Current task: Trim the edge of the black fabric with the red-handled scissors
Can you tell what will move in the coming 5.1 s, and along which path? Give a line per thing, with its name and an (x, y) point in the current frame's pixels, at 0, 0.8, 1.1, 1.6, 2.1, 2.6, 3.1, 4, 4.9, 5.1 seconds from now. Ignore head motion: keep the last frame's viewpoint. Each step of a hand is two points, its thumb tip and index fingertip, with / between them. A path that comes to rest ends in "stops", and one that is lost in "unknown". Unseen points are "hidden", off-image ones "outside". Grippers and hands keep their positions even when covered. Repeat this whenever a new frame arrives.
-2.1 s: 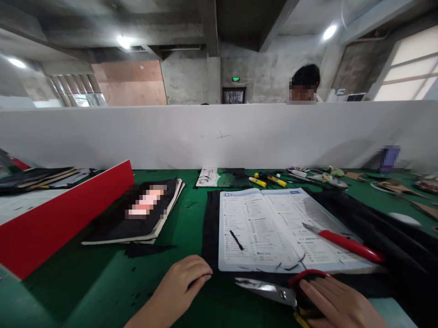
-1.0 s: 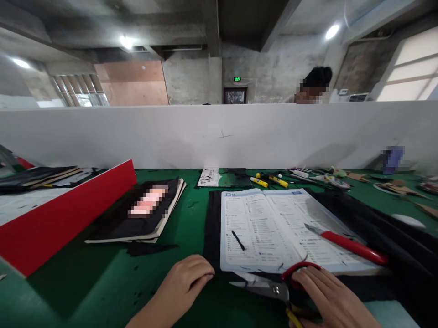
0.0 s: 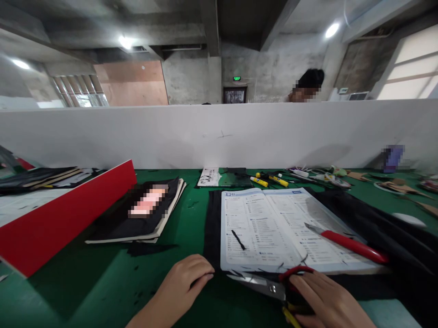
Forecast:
red-handled scissors: (278, 291) (283, 293) (281, 294) (275, 291) (273, 293) (272, 295) (269, 288) (267, 292) (259, 286) (258, 286)
right hand: (305, 301)/(289, 285) (307, 311)/(293, 284) (306, 306)/(291, 282) (297, 299)/(287, 280) (297, 304)/(283, 285) (289, 302)/(284, 292) (293, 303)/(281, 279) (285, 307)/(279, 293) (270, 299)/(269, 277) (269, 299)/(268, 278)

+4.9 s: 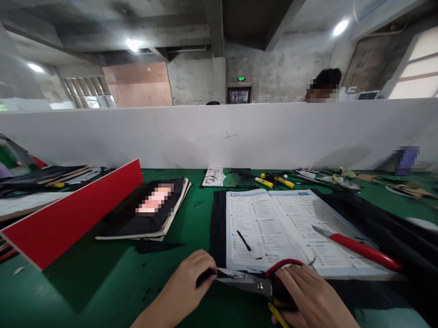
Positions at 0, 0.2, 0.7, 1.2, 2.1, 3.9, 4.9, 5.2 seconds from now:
red-handled scissors: (266, 287) (264, 287) (264, 293) (271, 297) (261, 295) (260, 293) (254, 291) (255, 291)
left hand: (209, 273)/(216, 277) (209, 274)/(216, 277) (200, 281)/(216, 277) (201, 281)/(216, 278) (206, 276)/(216, 277) (208, 276)/(217, 276) (208, 275)/(217, 275) (210, 273)/(217, 273)
right hand: (276, 301)/(276, 279) (276, 301)/(274, 279) (279, 303)/(277, 289) (300, 302)/(284, 284) (277, 312)/(272, 285) (279, 315)/(273, 285) (263, 307)/(266, 287) (281, 315)/(267, 289)

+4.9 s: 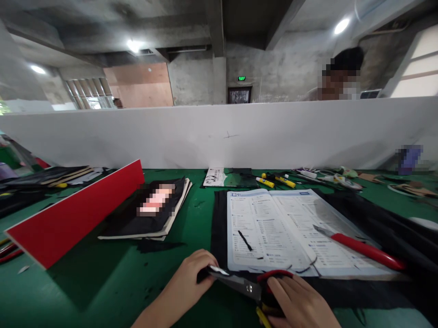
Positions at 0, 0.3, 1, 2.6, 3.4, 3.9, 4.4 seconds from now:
red-handled scissors: (255, 291) (256, 291) (256, 286) (252, 287) hidden hidden (374, 280)
left hand: (209, 274)/(219, 274) (211, 272)/(218, 272) (215, 270)/(218, 273) (216, 274)/(217, 278) (195, 298)/(206, 297) (244, 316)/(252, 274) (230, 263)/(236, 237)
right hand: (265, 307)/(268, 286) (283, 314)/(269, 288) (281, 301)/(271, 284) (271, 302)/(264, 285) unknown

